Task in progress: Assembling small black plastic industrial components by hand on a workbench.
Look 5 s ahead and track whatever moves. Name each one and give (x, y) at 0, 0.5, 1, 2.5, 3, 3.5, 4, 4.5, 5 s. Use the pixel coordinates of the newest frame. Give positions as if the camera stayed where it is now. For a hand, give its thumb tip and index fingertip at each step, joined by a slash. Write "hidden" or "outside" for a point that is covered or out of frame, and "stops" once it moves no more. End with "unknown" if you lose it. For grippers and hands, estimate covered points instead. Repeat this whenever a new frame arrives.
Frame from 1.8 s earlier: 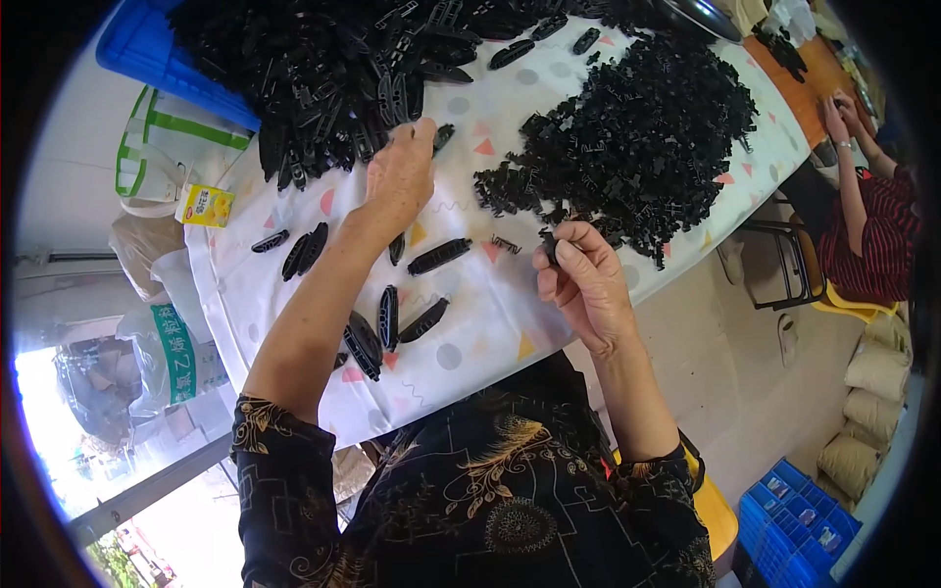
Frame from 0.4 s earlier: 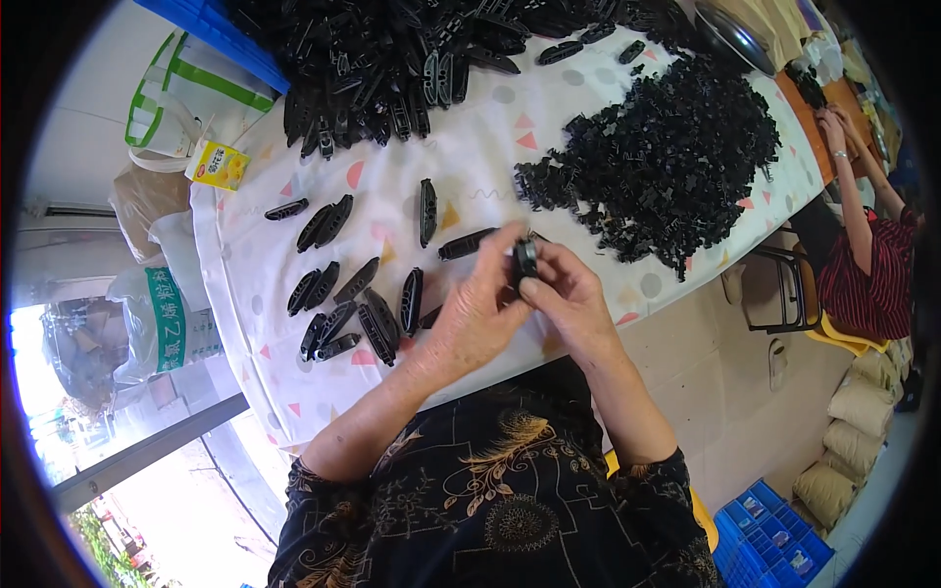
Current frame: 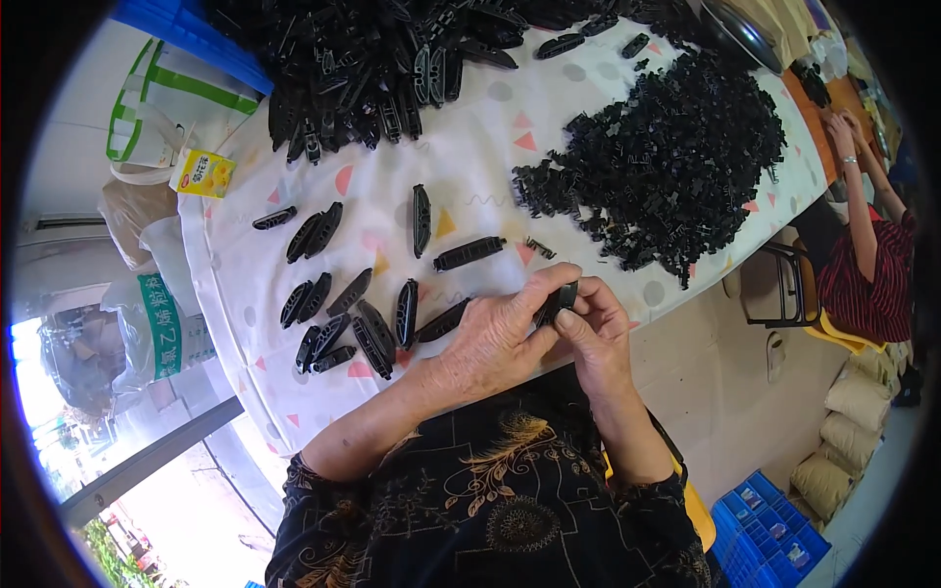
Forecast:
black oval plastic shell: (469, 253) (454, 233) hidden hidden hidden hidden hidden hidden hidden
black oval plastic shell: hidden hidden hidden (507, 282) (500, 275) (485, 262) (503, 254) hidden hidden
left hand: (549, 331)/(565, 272) (460, 250)/(458, 237) (336, 189)/(334, 167) (492, 296)/(498, 275) (488, 289)/(495, 269) (492, 304)/(472, 238) (501, 289)/(508, 223) (442, 85)/(419, 72) (441, 87)/(420, 58)
right hand: (558, 318)/(561, 286) (547, 264)/(548, 253) (536, 262)/(534, 255) (523, 299)/(526, 300) (515, 289)/(522, 296) (486, 284)/(482, 245) (500, 271)/(504, 241) (578, 194)/(593, 184) (570, 211)/(566, 195)

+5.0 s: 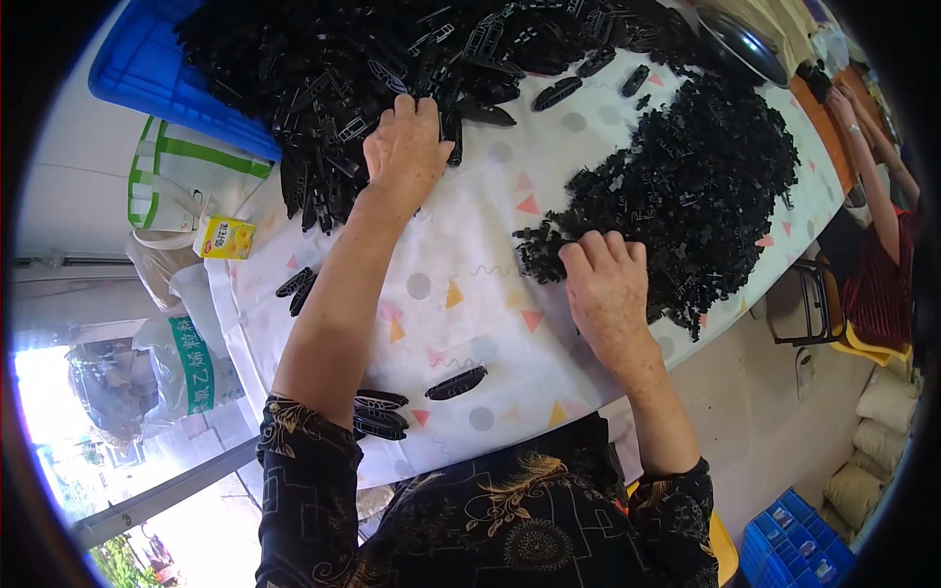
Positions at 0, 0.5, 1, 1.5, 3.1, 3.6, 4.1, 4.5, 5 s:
black oval plastic shell: hidden hidden (471, 223) (525, 316) (493, 331) (400, 363) (388, 358) stops
black oval plastic shell: hidden hidden hidden (424, 230) (424, 230) (424, 230) (430, 222) (439, 246) (504, 298)
small black metal clip: hidden hidden (591, 278) (552, 323) hidden hidden hidden hidden hidden
small black metal clip: hidden hidden hidden hidden hidden hidden hidden (559, 232) (537, 309)
left hand: (446, 147)/(421, 118) (446, 173)/(454, 163) (460, 239)/(453, 217) (538, 329)/(519, 297) (504, 351)/(493, 288) (391, 380)/(407, 338) (418, 242)/(413, 227) (442, 266)/(428, 253) (513, 336)/(499, 285)
right hand: (578, 269)/(573, 255) (579, 266)/(578, 258) (602, 285)/(602, 256) (568, 324)/(564, 308) (493, 340)/(493, 307) (559, 286)/(561, 265) (577, 253)/(566, 236) (561, 243)/(564, 231) (545, 313)/(546, 297)

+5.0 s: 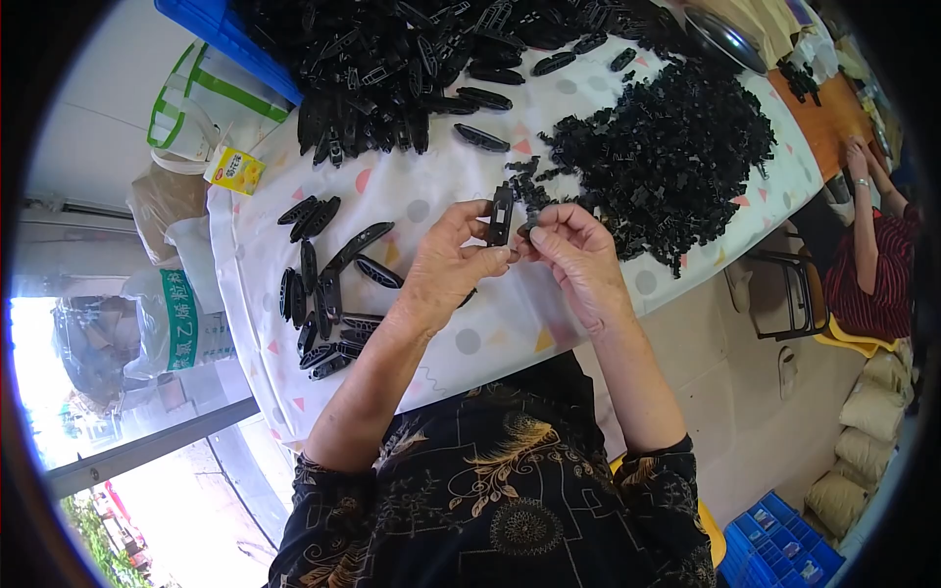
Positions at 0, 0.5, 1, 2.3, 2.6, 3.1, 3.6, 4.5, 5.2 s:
black oval plastic shell: (500, 215) (506, 237) (494, 255) hidden hidden hidden hidden hidden hidden
black oval plastic shell: (481, 138) (481, 138) (481, 138) (492, 142) (486, 146) (520, 238) (527, 261) (505, 256) (459, 262)
small black metal clip: (529, 228) (521, 253) hidden hidden hidden hidden hidden hidden hidden
small black metal clip: hidden hidden hidden hidden (553, 168) (548, 226) hidden hidden hidden
left hand: (507, 250)/(495, 209) (503, 270)/(497, 224) (504, 276)/(497, 230) (476, 149)/(488, 137) (470, 158)/(476, 145) (526, 245)/(517, 239) (524, 255)/(520, 255) (505, 292)/(495, 226) (467, 279)/(477, 249)
right hand: (537, 231)/(538, 219) (536, 256)/(532, 245) (527, 264)/(518, 255) (574, 195)/(561, 173) (562, 174)/(562, 169) (564, 227)/(559, 219) (555, 280)/(554, 270) (501, 272)/(499, 235) (518, 242)/(509, 223)

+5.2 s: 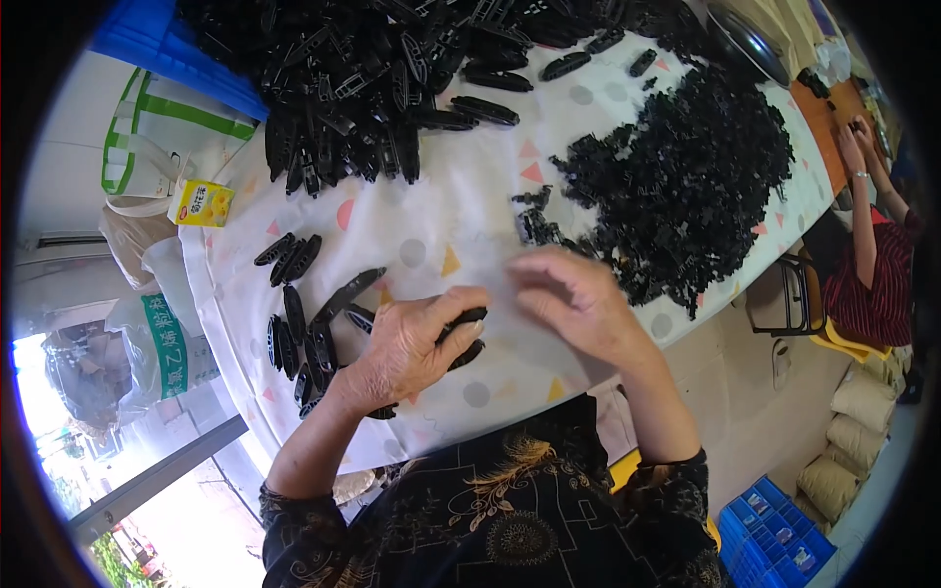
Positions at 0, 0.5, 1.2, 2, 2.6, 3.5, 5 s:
black oval plastic shell: (463, 318) (448, 339) stops
black oval plastic shell: (485, 112) (497, 115) (512, 239) (521, 325) (494, 305) (456, 254) (456, 254)
black oval plastic shell: (443, 119) (443, 119) (443, 119) (443, 119) (443, 119) (462, 121) (535, 313)
left hand: (472, 334)/(482, 300) (479, 120)/(501, 103) (499, 231)/(519, 212) (525, 310)/(537, 289) (502, 343)/(488, 270) (448, 170)/(474, 147) (529, 306)/(546, 288)
right hand: (529, 293)/(518, 272) (555, 207)/(550, 199) (555, 247)/(554, 239) (555, 333)/(554, 332) (499, 327)/(494, 280) (549, 199)/(551, 182) (568, 330)/(571, 319)

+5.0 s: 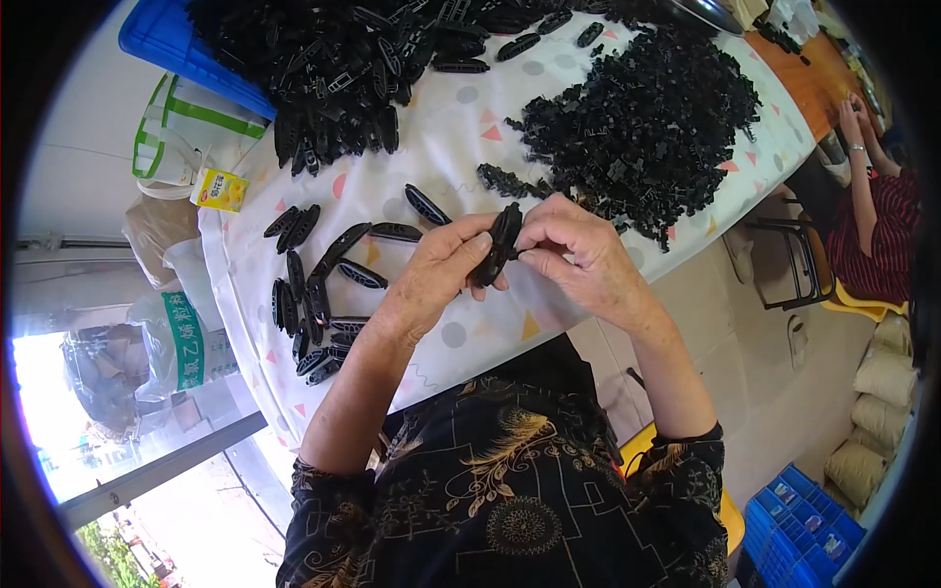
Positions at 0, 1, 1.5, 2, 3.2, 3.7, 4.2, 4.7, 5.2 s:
black oval plastic shell: (497, 244) (484, 256) (483, 223) hidden hidden hidden hidden hidden hidden
black oval plastic shell: hidden hidden hidden hidden (505, 244) (536, 256) (518, 255) (502, 243) (467, 274)
small black metal clip: hidden hidden hidden hidden (535, 243) (554, 259) hidden hidden hidden
left hand: (488, 235)/(509, 225) (490, 285)/(475, 232) (488, 249)/(495, 198) (422, 248)/(421, 228) (490, 244)/(493, 231) (523, 261)/(527, 246) (504, 260)/(510, 244) (503, 279)/(493, 212) (469, 280)/(480, 254)
right hand: (528, 257)/(529, 244) (486, 274)/(481, 230) (498, 228)/(499, 205) (540, 164)/(531, 141) (550, 259)/(554, 253) (554, 275)/(565, 274) (525, 274)/(536, 260) (493, 257)/(494, 224) (537, 215)/(532, 196)

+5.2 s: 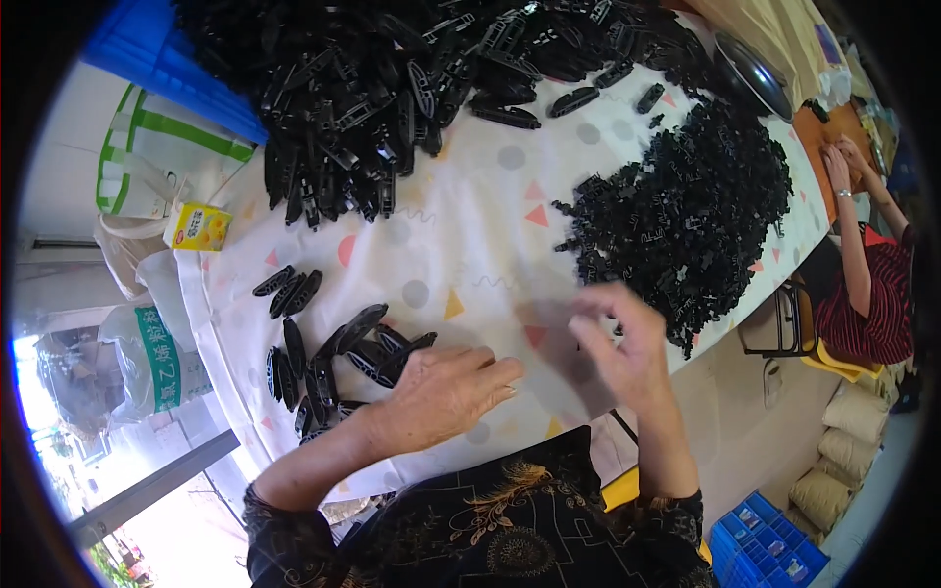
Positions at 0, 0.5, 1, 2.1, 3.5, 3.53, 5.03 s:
black oval plastic shell: (494, 371) (454, 399) (454, 399) hidden hidden hidden hidden
black oval plastic shell: (504, 115) (522, 114) (508, 130) (543, 342) hidden hidden hidden
left hand: (499, 382)/(513, 358) (490, 128)/(512, 111) (491, 140)/(498, 125) (530, 336)/(546, 308) (518, 352)/(528, 306) (516, 355)/(527, 314) (550, 340)/(538, 293)
right hand: (579, 323)/(578, 304) (592, 253)/(591, 240) (589, 239)/(592, 228) (570, 365)/(568, 360) (560, 260)/(562, 233) (565, 244)/(568, 217) (577, 341)/(576, 336)

